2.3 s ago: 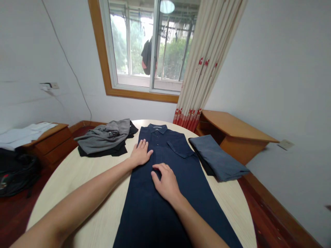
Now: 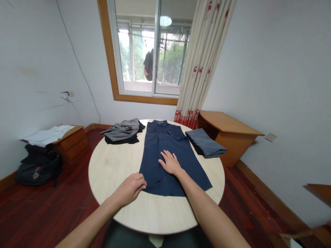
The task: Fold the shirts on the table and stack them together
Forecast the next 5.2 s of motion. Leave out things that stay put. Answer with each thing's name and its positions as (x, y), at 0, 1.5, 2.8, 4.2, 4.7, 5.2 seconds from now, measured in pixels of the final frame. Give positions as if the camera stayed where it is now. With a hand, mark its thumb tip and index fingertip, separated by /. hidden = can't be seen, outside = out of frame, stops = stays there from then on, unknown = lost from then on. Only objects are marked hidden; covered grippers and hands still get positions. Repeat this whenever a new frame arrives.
navy blue collared shirt: (167, 155) (162, 141) (165, 152) (161, 153) (162, 153) (160, 150)
left hand: (145, 184)/(146, 189) (161, 170)/(164, 156) (158, 174)/(163, 160) unknown
right hand: (160, 160)/(161, 153) (145, 130)/(150, 127) (179, 135)/(180, 134) (165, 127)/(167, 126) (164, 124)/(165, 127) (162, 133)/(164, 131)

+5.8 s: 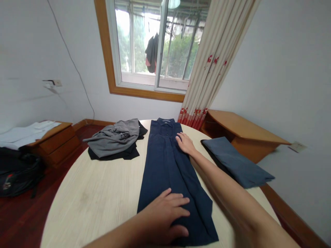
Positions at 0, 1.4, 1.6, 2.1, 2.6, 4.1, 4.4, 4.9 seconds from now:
navy blue collared shirt: (169, 165) (169, 164) (170, 164) (170, 171) (170, 171) (170, 171) (170, 171) (171, 175)
left hand: (189, 240)/(192, 217) (197, 220)/(197, 222) (195, 225)/(195, 227) (197, 241)/(196, 246) (200, 241)/(201, 210) (198, 232)/(201, 210) (147, 179)/(155, 174) (143, 209)/(159, 192)
right hand: (176, 138)/(177, 135) (206, 203)/(205, 192) (203, 195)/(200, 183) (188, 196)/(187, 179) (173, 145)/(174, 140) (183, 170)/(180, 158) (199, 177)/(192, 168) (206, 212)/(195, 196)

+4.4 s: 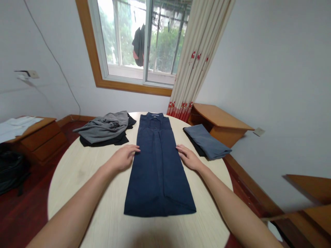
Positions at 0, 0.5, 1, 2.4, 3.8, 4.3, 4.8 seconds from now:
navy blue collared shirt: (157, 155) (157, 156) (159, 165) (157, 170) (157, 163) stops
left hand: (136, 157)/(143, 154) (133, 178)/(146, 166) (132, 197)/(143, 202) (140, 163)/(133, 158) (158, 169)/(157, 157) (149, 189)/(149, 172) (138, 136)/(136, 133)
right hand: (178, 154)/(174, 149) (182, 177)/(174, 168) (189, 194)/(184, 199) (180, 168)/(184, 168) (162, 157)/(160, 149) (173, 172)/(172, 160) (169, 140)/(168, 136)

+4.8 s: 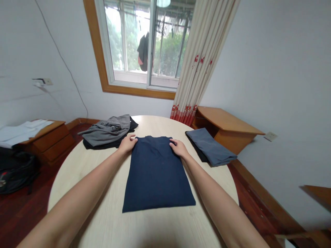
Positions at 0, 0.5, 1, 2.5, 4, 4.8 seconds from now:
navy blue collared shirt: (156, 169) (157, 170) (157, 170) (156, 149) (154, 164) (154, 163)
left hand: (138, 139)/(137, 136) (150, 145)/(151, 138) (145, 147)/(141, 140) (136, 142)/(134, 147) (136, 153)/(129, 154) (135, 151)/(131, 147)
right hand: (170, 143)/(169, 140) (160, 145)/(159, 139) (165, 147)/(169, 141) (179, 145)/(176, 149) (172, 153)/(177, 152) (171, 148)/(172, 147)

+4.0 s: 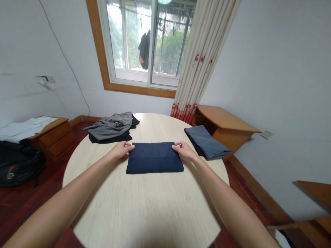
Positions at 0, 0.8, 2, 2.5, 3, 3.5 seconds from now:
navy blue collared shirt: (155, 157) (155, 156) (153, 158) (155, 156) (154, 173) (156, 173)
left hand: (138, 147)/(132, 148) (137, 145)/(134, 142) (149, 155)/(146, 146) (149, 155)/(147, 145) (139, 147)/(135, 148) (147, 147)/(144, 143)
right hand: (171, 148)/(176, 147) (170, 143)/(172, 143) (157, 152)/(159, 144) (163, 150)/(168, 144) (157, 163)/(169, 167) (162, 153)/(166, 156)

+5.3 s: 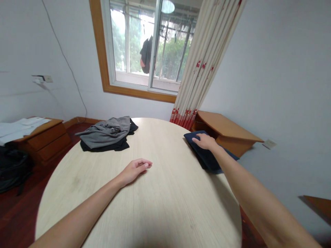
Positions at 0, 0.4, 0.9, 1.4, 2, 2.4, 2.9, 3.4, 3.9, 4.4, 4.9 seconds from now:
gray printed shirt: (106, 132) (106, 132) (110, 129) (108, 131) (117, 140) (120, 144) (121, 150) (137, 170) (174, 165) (170, 168) (165, 171)
black shirt: (113, 146) (113, 146) (113, 146) (113, 146) (113, 146) (113, 146) (113, 146) (113, 146) (110, 136) stops
left hand: (150, 165)/(151, 165) (152, 169)/(152, 170) (116, 142)/(115, 134) (104, 139)/(104, 138) (145, 164)/(146, 167) (129, 146)/(130, 145) (118, 140)/(118, 138) (133, 151)/(136, 150) (114, 147)/(112, 142) (136, 163)/(134, 147) (140, 161)/(144, 159)

